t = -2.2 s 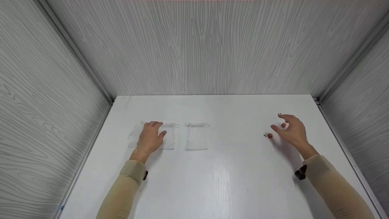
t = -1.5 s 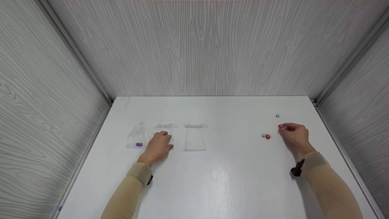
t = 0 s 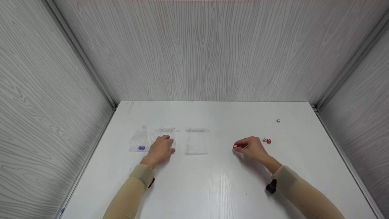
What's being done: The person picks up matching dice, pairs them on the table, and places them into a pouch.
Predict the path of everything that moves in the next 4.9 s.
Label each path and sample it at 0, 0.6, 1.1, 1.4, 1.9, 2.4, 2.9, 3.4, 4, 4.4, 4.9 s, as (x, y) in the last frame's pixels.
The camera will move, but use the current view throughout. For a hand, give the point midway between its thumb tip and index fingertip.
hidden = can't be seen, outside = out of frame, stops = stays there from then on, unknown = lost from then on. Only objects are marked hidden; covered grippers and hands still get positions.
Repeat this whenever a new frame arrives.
red die: (269, 141) (269, 141) (269, 141) (269, 141) (269, 140) (248, 140) (231, 147) (229, 153) stops
right hand: (233, 143) (228, 149) (249, 134) (262, 134) (264, 137) (244, 137) (229, 145) (228, 150) (228, 151) (228, 150) (229, 145)

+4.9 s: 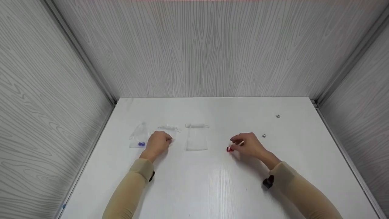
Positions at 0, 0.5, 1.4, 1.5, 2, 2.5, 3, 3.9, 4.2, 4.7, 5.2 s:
sheer white drawstring pouch: (168, 133) (174, 128) (200, 125) (201, 125) (202, 126) (209, 127) (215, 134) (217, 135) (218, 134) (218, 137) (218, 139)
left hand: (169, 137) (174, 127) (198, 130) (199, 131) (201, 133) (199, 126) (205, 124) (207, 127) (208, 125) (209, 128) (208, 132)
right hand: (229, 141) (218, 133) (206, 121) (206, 121) (207, 122) (215, 121) (222, 127) (224, 125) (223, 124) (224, 126) (223, 128)

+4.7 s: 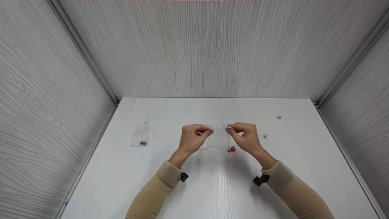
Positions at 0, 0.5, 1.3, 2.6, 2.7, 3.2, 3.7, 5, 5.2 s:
red die: (233, 148) (233, 148) (233, 148) (233, 148) (233, 148) (233, 148) (233, 148) (232, 139) (229, 135)
sheer white drawstring pouch: (219, 137) (219, 139) (220, 140) (219, 138) (218, 138) (213, 140) (207, 138) stops
left hand: (210, 128) (209, 132) (213, 138) (212, 129) (213, 130) (205, 131) (198, 131) stops
right hand: (224, 126) (224, 128) (224, 129) (224, 126) (222, 127) (227, 131) (231, 143) (228, 136) (226, 132)

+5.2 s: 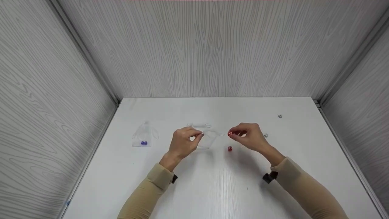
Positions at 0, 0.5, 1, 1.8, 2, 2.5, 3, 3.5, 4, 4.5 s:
red die: (230, 134) (220, 131) (200, 148) (208, 148) (204, 150) (204, 149) (205, 148) (206, 148) (208, 148) (205, 149)
red die: (230, 148) (230, 148) (230, 148) (230, 148) (230, 148) (231, 148) (231, 147) (229, 130) (218, 129) (202, 148)
right hand: (226, 132) (217, 128) (217, 126) (227, 138) (226, 142) (227, 146) (227, 145) (225, 128) (214, 126) (215, 124)

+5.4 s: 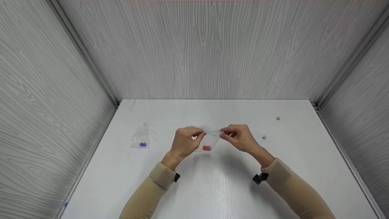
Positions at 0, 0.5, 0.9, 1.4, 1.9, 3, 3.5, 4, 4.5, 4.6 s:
red die: (208, 148) (219, 145) (220, 145) (215, 142) (193, 144) (179, 152) (178, 149) (176, 145) stops
red die: (205, 148) (215, 144) (216, 143) (212, 141) (189, 143) (176, 150) (175, 148) (172, 145) stops
sheer white drawstring pouch: (209, 141) (213, 138) (214, 137) (211, 135) (188, 137) (176, 141) (175, 139) (172, 136) stops
left hand: (202, 130) (199, 126) (194, 124) (188, 125) (168, 126) (164, 138) (167, 138) (163, 135) stops
right hand: (217, 131) (223, 130) (234, 124) (230, 122) (206, 127) (180, 140) (178, 137) (177, 131) (177, 129) (179, 125)

